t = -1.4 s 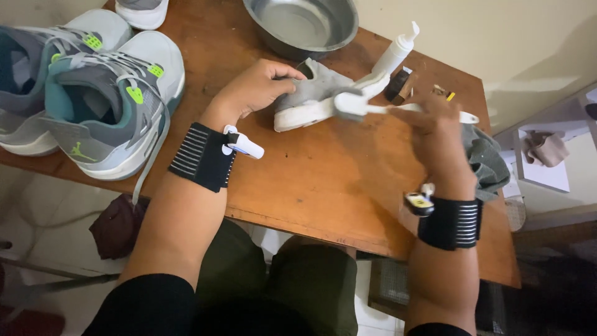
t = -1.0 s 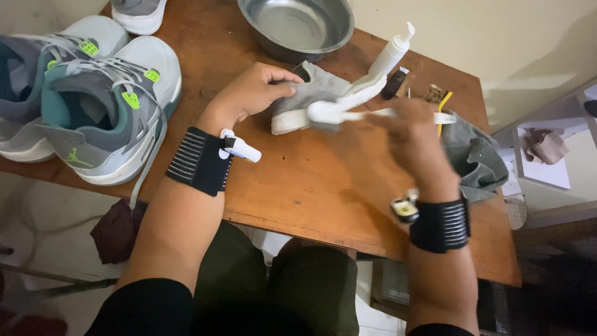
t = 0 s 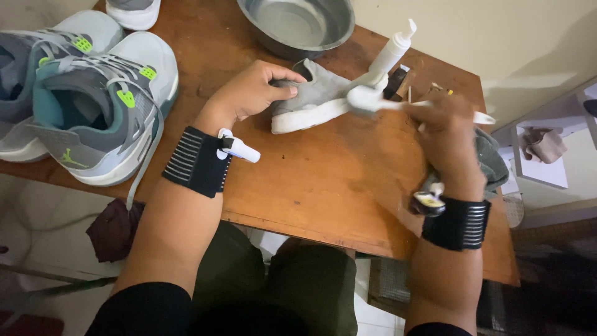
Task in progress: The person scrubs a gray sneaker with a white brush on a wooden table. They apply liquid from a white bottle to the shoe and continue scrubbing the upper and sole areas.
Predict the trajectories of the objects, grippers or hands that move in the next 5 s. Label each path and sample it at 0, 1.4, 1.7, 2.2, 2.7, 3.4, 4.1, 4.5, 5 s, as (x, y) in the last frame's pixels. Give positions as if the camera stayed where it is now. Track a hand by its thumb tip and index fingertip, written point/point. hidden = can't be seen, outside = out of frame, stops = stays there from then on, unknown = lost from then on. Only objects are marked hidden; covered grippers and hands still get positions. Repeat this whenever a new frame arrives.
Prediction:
white long-handled brush with gray sponge head: (409, 106) (422, 105) (401, 111) (393, 115) (410, 110) (398, 109) (387, 112) (373, 112) (351, 120)
left hand: (296, 91)/(306, 84) (286, 102)/(298, 86) (286, 102)/(298, 87) (285, 101)/(297, 87) (286, 100)/(299, 85) (286, 99)/(299, 85) (287, 98)/(297, 83) (289, 98)/(298, 84) (295, 103)/(304, 88)
right hand: (425, 111)/(403, 107) (434, 111)/(418, 105) (413, 112)/(395, 112) (411, 115)/(391, 117) (422, 114)/(405, 115) (415, 113)/(394, 111) (405, 117)/(382, 118) (396, 114)/(371, 120) (370, 120)/(351, 128)

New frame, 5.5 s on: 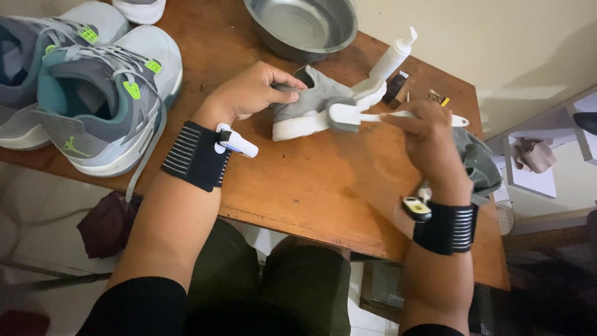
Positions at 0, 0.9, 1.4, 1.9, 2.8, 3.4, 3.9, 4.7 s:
white long-handled brush with gray sponge head: (386, 118) (388, 118) (371, 118) (340, 123) (378, 121) (379, 126) (350, 129) (375, 123)
left hand: (298, 99)/(305, 86) (300, 99)/(308, 92) (302, 103)/(307, 90) (300, 105)/(307, 92) (302, 100)/(307, 96) stops
right hand: (405, 119)/(386, 125) (406, 113)/(388, 120) (398, 121)/(371, 128) (364, 122)/(332, 128) (415, 123)/(375, 128) (418, 131)/(372, 132) (385, 131)/(342, 133) (408, 122)/(366, 127)

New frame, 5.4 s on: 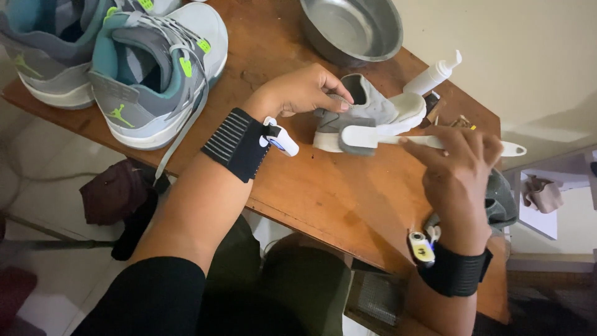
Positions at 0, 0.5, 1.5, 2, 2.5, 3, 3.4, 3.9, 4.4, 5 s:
white long-handled brush with gray sponge head: (414, 141) (400, 140) (408, 140) (415, 144) (416, 145) (381, 147) (418, 143) (395, 141) (392, 142) (393, 147)
right hand: (449, 146)/(404, 144) (426, 140)/(390, 143) (429, 141)/(397, 143) (447, 152)/(409, 149) (425, 147)/(415, 142) (382, 144)/(387, 148) (421, 138)/(423, 143) (402, 149)/(409, 151) (405, 150)/(406, 141) (417, 149)/(410, 154)

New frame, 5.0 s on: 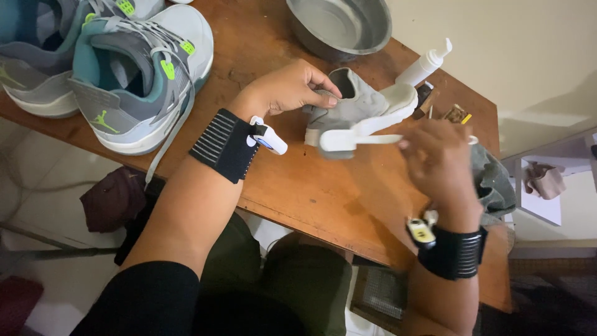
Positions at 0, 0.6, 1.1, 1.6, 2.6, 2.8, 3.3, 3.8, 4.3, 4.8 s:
white long-handled brush with gray sponge head: (384, 139) (407, 135) (409, 131) (382, 140) (381, 139) (375, 140) (363, 143) (389, 142) (413, 138) (405, 138)
right hand: (408, 140)/(401, 146) (426, 135)/(422, 136) (426, 133)/(428, 136) (408, 142)/(399, 147) (399, 137)/(396, 143) (392, 141)/(386, 139) (370, 146)/(373, 139) (413, 140)/(402, 151) (428, 140)/(431, 147) (427, 138)/(420, 153)

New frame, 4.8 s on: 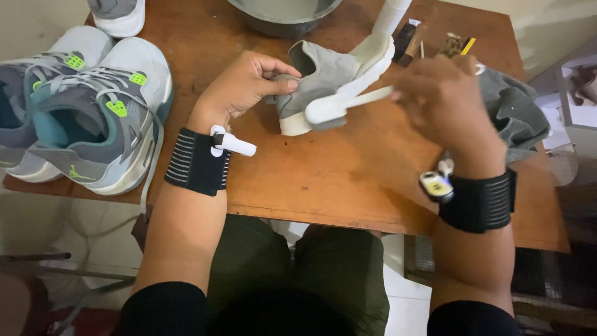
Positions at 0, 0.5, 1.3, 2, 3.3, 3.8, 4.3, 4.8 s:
white long-handled brush with gray sponge head: (379, 94) (340, 116) (371, 99) (364, 97) (347, 109) (344, 112) (396, 83) (379, 92)
right hand: (403, 86)/(400, 106) (354, 113)/(348, 109) (389, 97)/(396, 107) (394, 91)/(386, 103) (359, 108)/(357, 104) (362, 106)/(361, 124) (415, 84)/(417, 89) (404, 86)/(401, 96)

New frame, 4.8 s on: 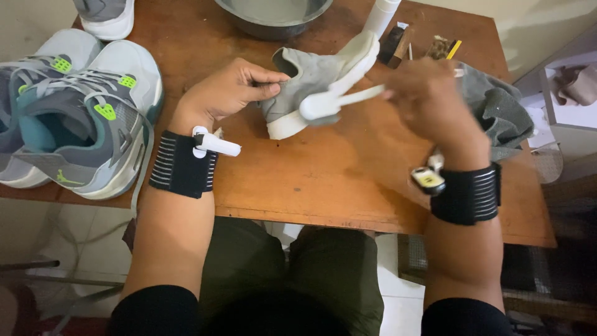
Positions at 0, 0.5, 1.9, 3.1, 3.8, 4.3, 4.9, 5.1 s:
white long-handled brush with gray sponge head: (368, 93) (342, 106) (353, 100) (341, 106) (391, 83) (429, 66) (433, 66) (420, 75)
right hand: (392, 87)/(390, 98) (351, 108)/(351, 107) (373, 97)/(378, 105) (358, 103)/(351, 100) (414, 79)/(410, 91) (450, 67)/(446, 68) (452, 69)/(451, 74) (437, 76)/(436, 83)

